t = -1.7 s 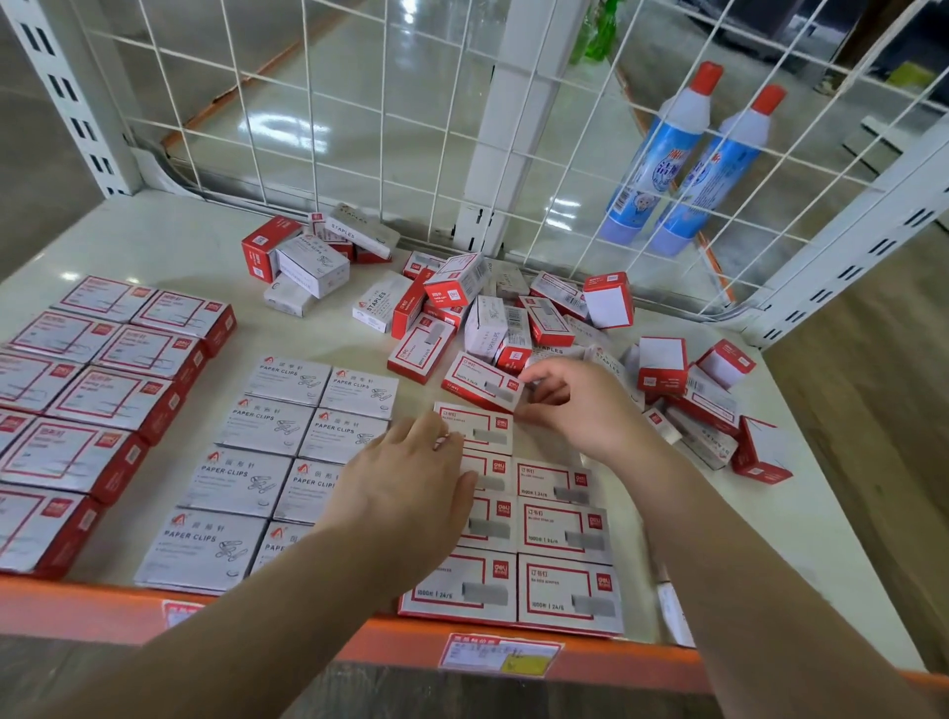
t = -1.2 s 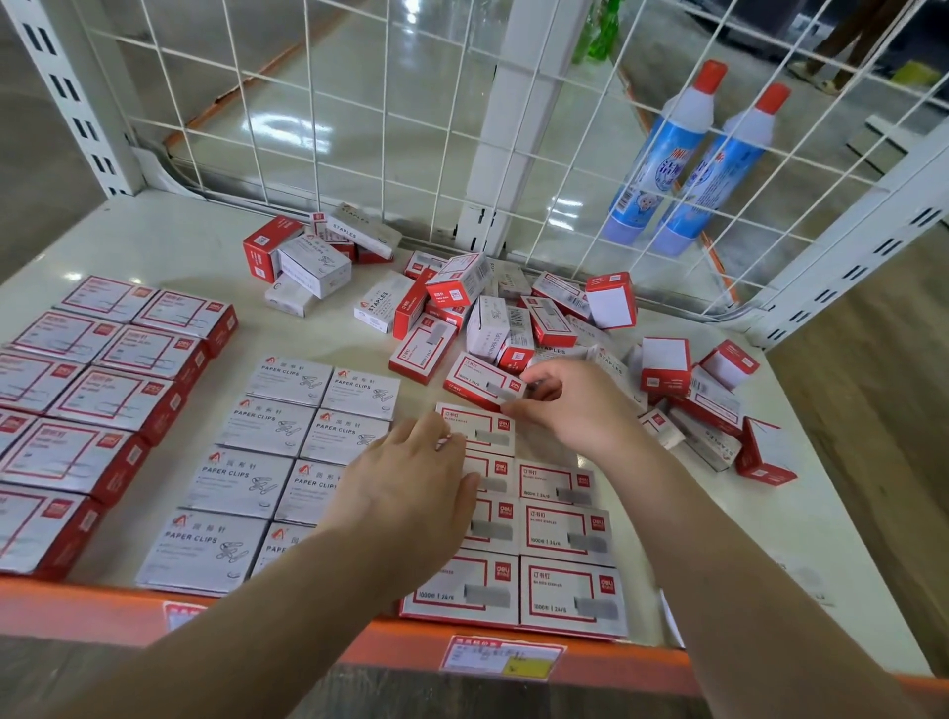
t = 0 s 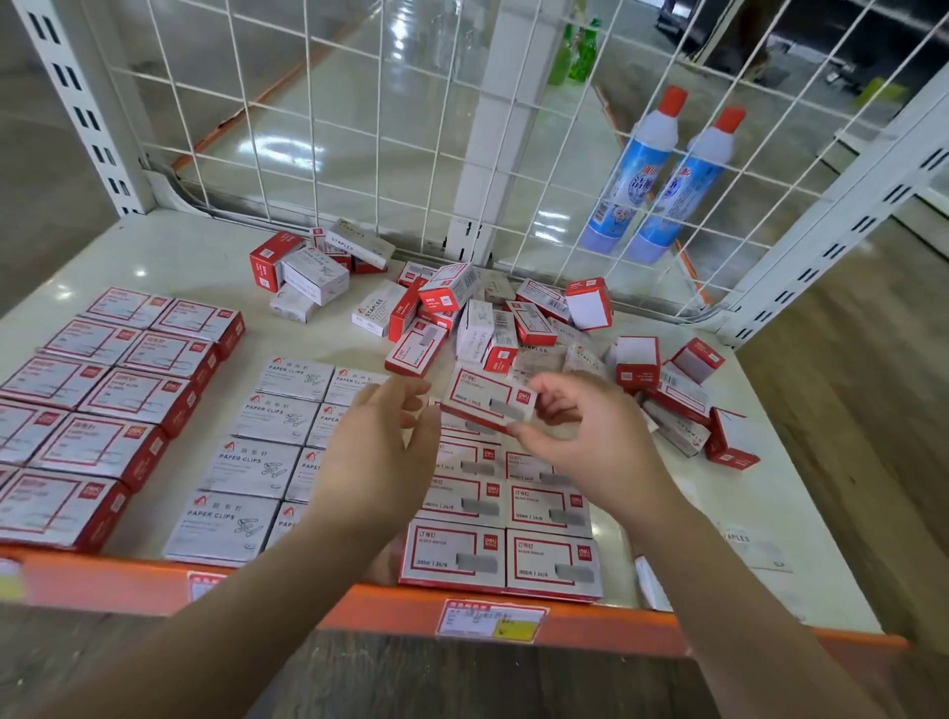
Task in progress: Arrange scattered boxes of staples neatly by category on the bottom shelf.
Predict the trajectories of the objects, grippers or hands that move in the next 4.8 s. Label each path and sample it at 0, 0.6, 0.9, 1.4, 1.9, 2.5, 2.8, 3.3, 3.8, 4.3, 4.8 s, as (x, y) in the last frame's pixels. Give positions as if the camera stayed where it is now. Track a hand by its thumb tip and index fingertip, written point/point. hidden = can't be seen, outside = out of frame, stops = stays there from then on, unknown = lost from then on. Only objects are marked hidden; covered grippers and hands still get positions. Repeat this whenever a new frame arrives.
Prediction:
red and white staples box: (488, 399) (490, 429) (495, 437) (531, 425) (548, 426) (538, 428) stops
left hand: (433, 391)/(428, 366) (444, 436)/(458, 420) (451, 443)/(453, 417) (488, 439)/(488, 405) (531, 468)/(530, 430) (532, 454)/(524, 433) (536, 450)/(527, 425) (544, 451)/(529, 425) (591, 459)/(576, 426) (594, 450)/(575, 427) (536, 434)/(536, 403)
right hand: (502, 424)/(511, 394) (512, 459)/(515, 397) (519, 462)/(517, 401) (554, 462)/(552, 409) (570, 444)/(561, 417) (548, 428)/(552, 412) (539, 444)/(538, 402) (548, 433)/(546, 401) (655, 384)/(653, 408) (648, 358)/(643, 396) (657, 388)/(663, 424)

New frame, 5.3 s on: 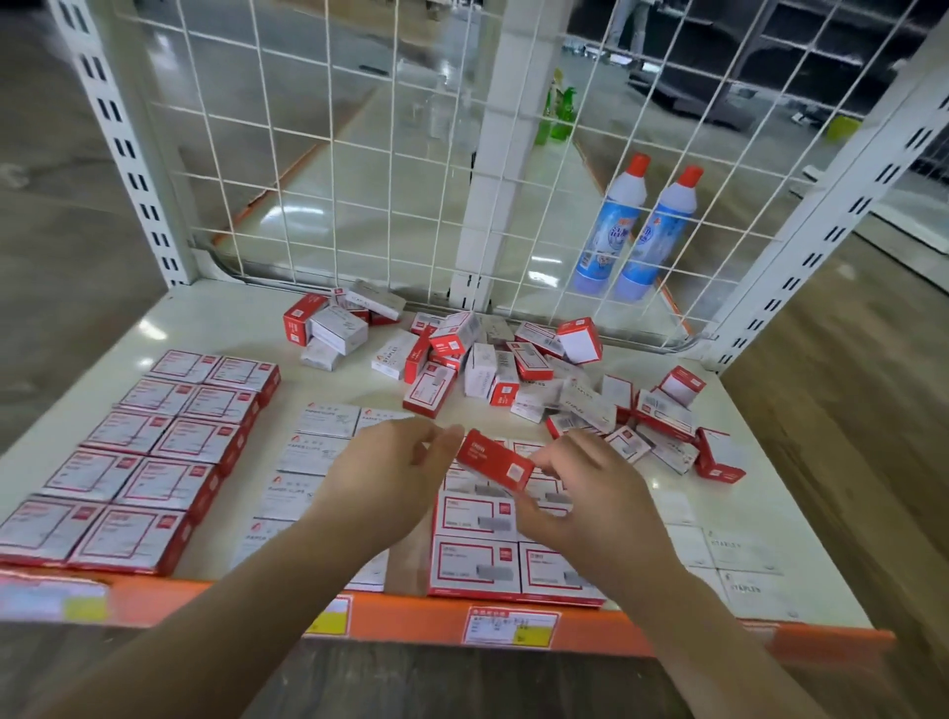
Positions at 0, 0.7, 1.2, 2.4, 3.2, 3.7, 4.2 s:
red and white paper clip box: (495, 461) (451, 460) (464, 463) (425, 460) (291, 360) (239, 328) (200, 333)
left hand: (459, 416)/(453, 450) (410, 443)/(423, 435) (428, 465)/(444, 448) (408, 478)/(405, 419) (207, 392)/(213, 346) (203, 377)/(236, 366) (204, 393)/(226, 397)
right hand: (491, 483)/(509, 458) (490, 480)/(498, 427) (498, 446)/(494, 429) (451, 484)/(445, 431) (319, 374)/(329, 342) (261, 338)/(275, 316) (230, 344)/(231, 327)

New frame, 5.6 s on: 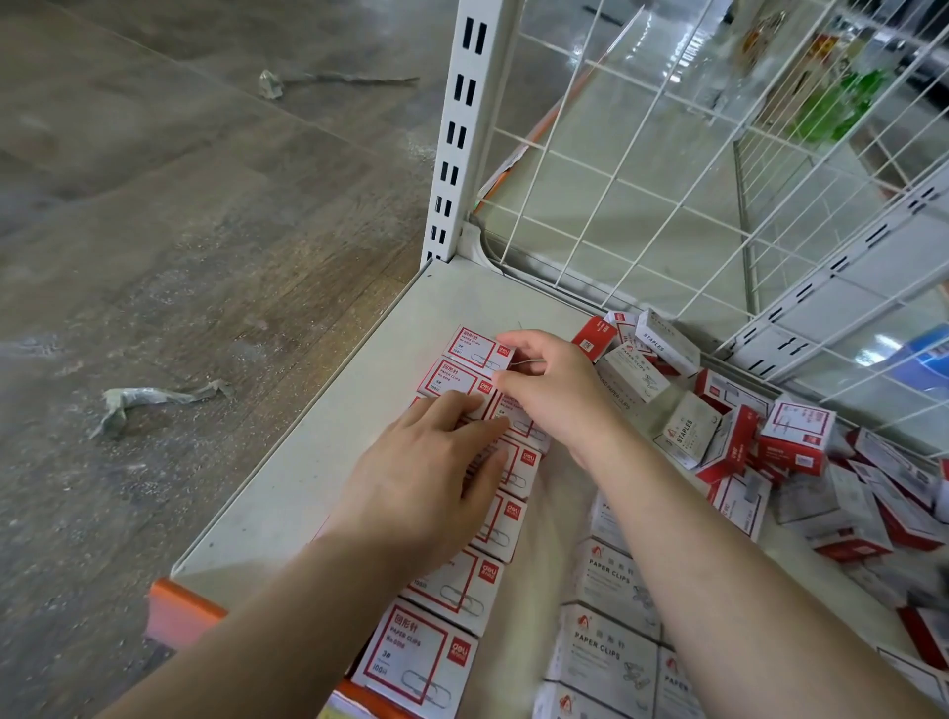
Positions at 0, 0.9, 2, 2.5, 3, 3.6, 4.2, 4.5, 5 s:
white paper clip box: (632, 377) (632, 377) (632, 377) (629, 378) (650, 394) (791, 587) (801, 638) (788, 638) (767, 568)
left hand: (500, 447)/(499, 435) (442, 409)/(441, 366) (481, 430)/(491, 388) (559, 461)/(561, 416) (577, 471)/(585, 443) (731, 570)/(726, 502) (735, 605)/(764, 570) (717, 600)/(723, 537) (677, 576)/(671, 498)
right hand: (495, 369)/(490, 329) (499, 441)/(517, 392) (531, 371)/(522, 332) (641, 399)/(655, 367) (657, 416)/(675, 377) (778, 613)/(825, 562) (767, 662)/(804, 597) (762, 670)/(809, 616) (748, 587)/(772, 528)

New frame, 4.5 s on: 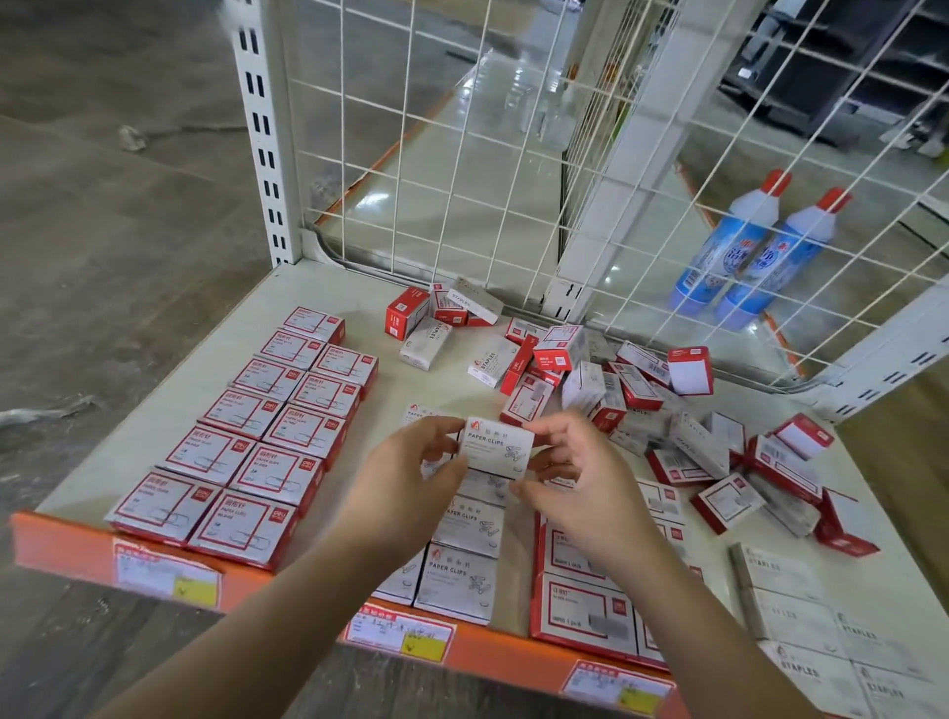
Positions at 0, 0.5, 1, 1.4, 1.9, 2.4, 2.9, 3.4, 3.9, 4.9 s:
white paper clip box: (495, 448) (496, 416) (453, 390) (446, 390) stops
red and white staples box: (517, 365) (517, 365) (517, 365) (517, 365) (517, 365) (517, 365) (517, 365) (519, 363) (518, 365) (514, 428)
left hand: (462, 442)/(470, 404) (443, 438)/(447, 393) (438, 427)/(444, 419) (437, 410)/(442, 398) (431, 414)/(436, 399) (439, 414)/(445, 388) (463, 425)/(477, 395) (473, 428)/(486, 401) (467, 436)/(483, 401) (476, 413)/(492, 411)
right hand: (502, 485)/(516, 436) (500, 440)/(515, 398) (462, 401)/(471, 357) (460, 394)/(464, 371) (460, 398)/(460, 374) (457, 399)/(460, 371) (514, 386)/(508, 372) (510, 363)/(519, 386) (520, 367)/(521, 396) (554, 440)/(545, 440)

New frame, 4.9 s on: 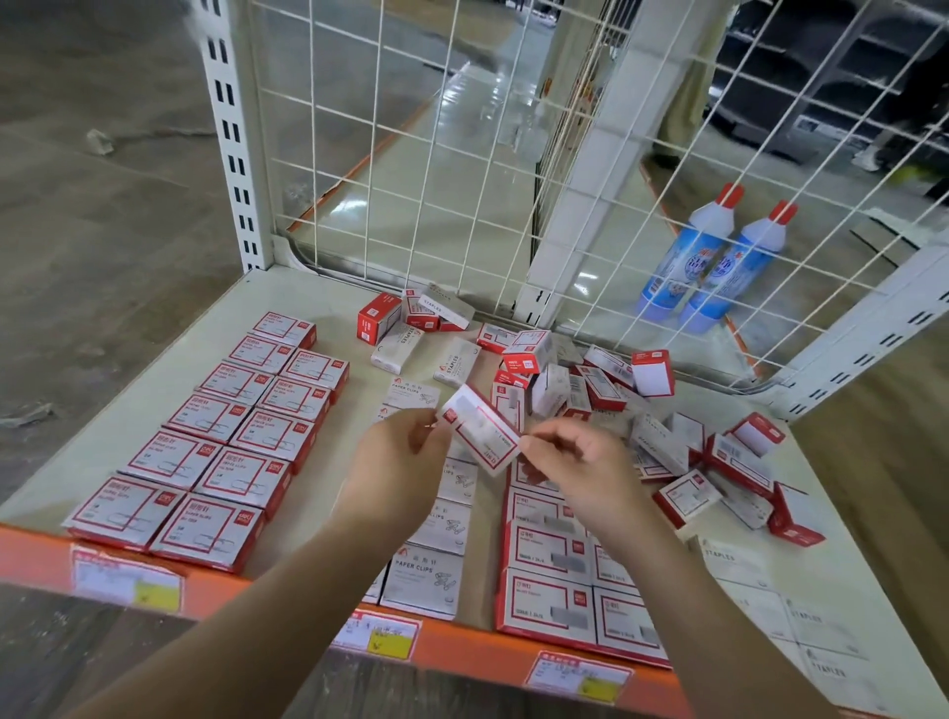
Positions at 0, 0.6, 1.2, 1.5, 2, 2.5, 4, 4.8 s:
red and white staples box: (480, 428) (506, 481) (515, 423) (507, 420) (511, 451) (533, 455) (555, 442) (562, 443)
left hand: (442, 414)/(458, 412) (474, 432)/(472, 440) (488, 461)/(506, 490) (468, 437)/(489, 418) (467, 459)/(468, 427) (481, 455)/(475, 415) (538, 484)/(541, 450) (548, 471)/(545, 443)
right hand: (518, 439)/(509, 439) (511, 431)/(495, 414) (545, 398)/(540, 381) (541, 420)/(529, 364) (536, 471)/(526, 415) (556, 476)/(543, 423) (576, 452)/(560, 423) (574, 449)/(558, 420)

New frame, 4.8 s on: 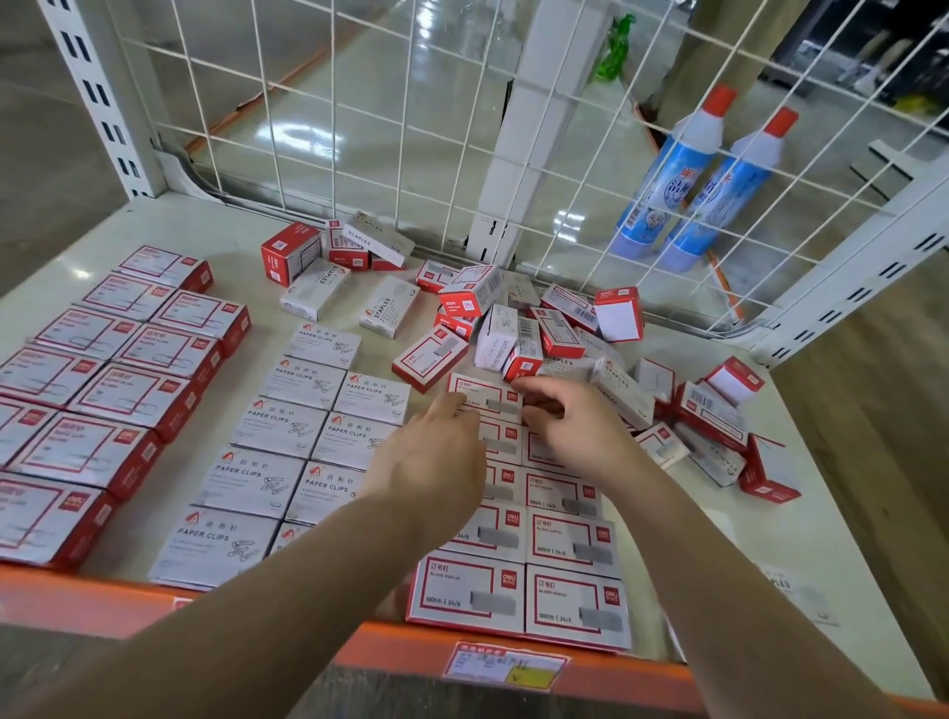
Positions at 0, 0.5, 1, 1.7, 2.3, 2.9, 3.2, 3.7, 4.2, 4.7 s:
red and white paper clip box: (525, 348) (525, 348) (525, 348) (524, 347) (542, 337) (495, 420) (463, 441) (431, 421) (435, 431) (404, 404)
left hand: (485, 430)/(486, 397) (486, 430)/(489, 390) (485, 425)/(485, 383) (497, 425)/(497, 412) (489, 423)/(500, 397) (445, 402)/(453, 377) (426, 414)/(442, 421) (397, 401)/(408, 424) (403, 447)/(418, 409) (333, 395)/(339, 337)
right hand: (521, 403)/(505, 371) (513, 410)/(505, 374) (532, 391)/(527, 370) (518, 345)/(535, 362) (552, 330)/(551, 353) (539, 411)/(537, 404) (504, 440)/(499, 432) (451, 477)/(462, 389) (465, 469)/(455, 377) (422, 434)/(428, 366)

